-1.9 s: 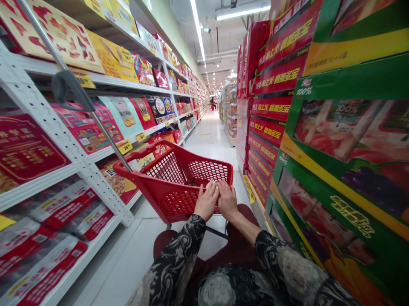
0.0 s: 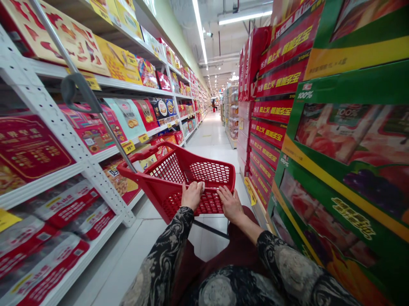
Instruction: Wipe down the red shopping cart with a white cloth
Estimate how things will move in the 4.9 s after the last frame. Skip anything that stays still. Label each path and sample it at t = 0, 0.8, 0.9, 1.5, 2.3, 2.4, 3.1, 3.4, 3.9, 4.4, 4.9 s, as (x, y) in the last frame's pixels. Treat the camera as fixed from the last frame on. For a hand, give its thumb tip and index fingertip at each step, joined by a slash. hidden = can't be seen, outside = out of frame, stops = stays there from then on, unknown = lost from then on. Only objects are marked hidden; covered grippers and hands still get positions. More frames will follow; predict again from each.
white cloth: (201, 185) (175, 181) (180, 182) (180, 182) (194, 184) (205, 183) (210, 184) (205, 183) (201, 185) (199, 183) (223, 184)
left hand: (202, 189)/(203, 184) (171, 188)/(174, 180) (175, 189)/(180, 180) (177, 189)/(180, 180) (192, 191)/(196, 182) (202, 193)/(207, 184) (205, 195)/(211, 184) (202, 191)/(202, 178) (201, 195)/(201, 179) (196, 191)/(196, 184) (197, 192)/(195, 185)
right hand: (225, 203)/(217, 191) (214, 197)/(210, 184) (212, 197)/(208, 184) (212, 198)/(208, 184) (216, 197)/(212, 183) (217, 196)/(213, 183) (218, 198)/(213, 183) (210, 199)/(205, 185) (201, 198)/(200, 181) (195, 196)/(196, 182) (225, 191)/(221, 180)

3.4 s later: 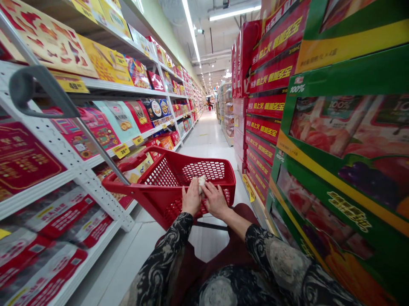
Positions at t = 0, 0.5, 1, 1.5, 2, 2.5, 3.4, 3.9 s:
white cloth: (201, 183) (197, 185) (195, 183) (219, 183) (215, 183) (213, 183) (212, 181) (185, 187)
left hand: (199, 192)/(198, 178) (198, 195)/(197, 179) (192, 192)/(192, 185) (193, 192)/(191, 185) (196, 196)/(191, 186) (201, 196)/(194, 184) (188, 197)/(183, 185) (177, 202)/(174, 187)
right hand: (207, 199)/(201, 185) (198, 199)/(196, 182) (192, 197)/(192, 182) (222, 190)/(218, 179) (222, 192)/(216, 181) (217, 192)/(213, 180) (216, 189)/(212, 178) (193, 192)/(184, 184)

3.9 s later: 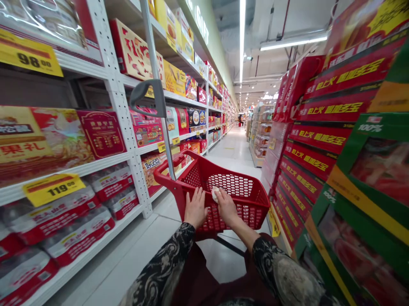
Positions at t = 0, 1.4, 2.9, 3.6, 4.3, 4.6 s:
white cloth: (215, 195) (178, 149) (164, 175) (170, 184) (182, 186) (196, 199)
left hand: (206, 207)/(205, 191) (177, 187)/(172, 171) (168, 198)/(162, 183) (170, 207)/(166, 190) (175, 211)/(173, 193) (189, 220)/(189, 201)
right hand: (222, 202)/(215, 191) (190, 158)/(180, 149) (167, 184)/(162, 180) (174, 194)/(169, 189) (182, 199)/(176, 193) (198, 211)/(193, 206)

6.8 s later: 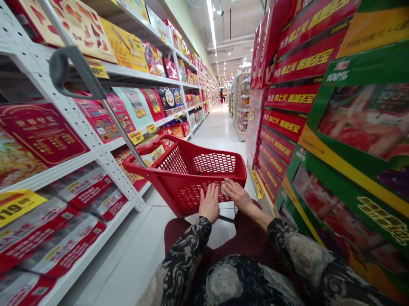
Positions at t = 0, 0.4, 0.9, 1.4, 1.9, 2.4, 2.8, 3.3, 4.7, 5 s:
white cloth: (225, 188) (224, 189) (221, 189) (213, 189) (204, 185) (195, 183) (198, 189) (194, 185) (166, 184) (171, 169)
left hand: (216, 202)/(218, 186) (217, 203)/(219, 187) (215, 201)/(216, 187) (204, 201)/(204, 186) (194, 201)/(193, 186) (189, 200)/(187, 186) (186, 203)/(184, 189) (176, 203)/(172, 187) (156, 195)/(150, 181) (160, 183)/(161, 168)
right hand: (229, 192)/(223, 188) (230, 194)/(222, 188) (225, 198)/(217, 193) (215, 197)/(208, 192) (205, 193)/(197, 190) (196, 190)/(189, 186) (197, 200)/(191, 198) (191, 196)/(185, 195) (162, 195)/(158, 193) (177, 174)/(169, 167)

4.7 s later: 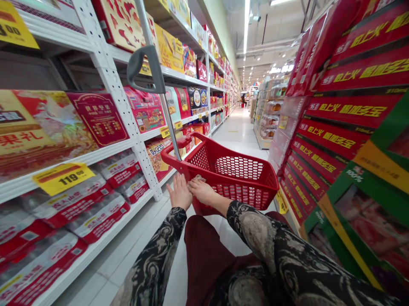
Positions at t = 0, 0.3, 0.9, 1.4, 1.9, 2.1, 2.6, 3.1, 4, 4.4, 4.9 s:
red shopping cart: (220, 176) (219, 174) (222, 176) (224, 175) (222, 175) (223, 175) (224, 174) (227, 175) (238, 179) stops
white cloth: (196, 180) (203, 166) (240, 179) (247, 178) (272, 180) (261, 178) (271, 177) (253, 176) (260, 173) (239, 172) (231, 170)
left hand: (187, 188)/(182, 175) (193, 178)/(193, 164) (201, 183)/(202, 169) (227, 191)/(227, 175) (231, 193)/(229, 176) (233, 194)/(231, 177) (229, 189)/(228, 173) (232, 190)/(228, 174) (236, 186)/(234, 170) (238, 189)/(236, 172) (222, 187)/(223, 170)
right hand: (191, 190)/(187, 187) (209, 172)/(202, 164) (247, 186)/(240, 178) (251, 181)/(249, 176) (275, 184)/(271, 178) (266, 183)/(262, 176) (271, 177)/(269, 177) (256, 178)/(252, 176) (261, 174)/(257, 172) (245, 176)/(239, 170) (236, 176)/(231, 167)

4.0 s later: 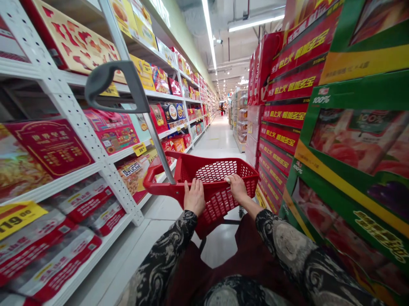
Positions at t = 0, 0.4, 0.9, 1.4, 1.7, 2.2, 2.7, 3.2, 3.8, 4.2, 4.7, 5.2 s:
red shopping cart: (206, 189) (207, 188) (207, 189) (206, 191) (205, 192) (207, 189) (213, 185) stops
white cloth: (228, 179) (207, 182) (199, 181) (201, 183) (184, 184) (186, 180) (192, 176) (194, 176) (179, 155) (175, 154) (198, 180) (203, 182)
left hand: (203, 197)/(201, 181) (205, 199)/(203, 183) (188, 201)/(189, 183) (178, 203)/(177, 185) (165, 198)/(160, 182) (176, 196)/(174, 180) (178, 191)/(176, 176) (182, 189)/(179, 175) (182, 188)/(177, 172) (181, 184)/(176, 166) (178, 187)/(177, 177) (178, 190)/(177, 182)
right hand: (228, 180)/(226, 179) (213, 185)/(207, 180) (204, 187)/(199, 179) (206, 188)/(201, 180) (190, 189)/(183, 181) (193, 187)/(186, 177) (197, 184)/(192, 173) (199, 183)/(194, 171) (187, 162)/(177, 155) (184, 163)/(174, 156) (197, 190)/(188, 181) (206, 190)/(199, 179)

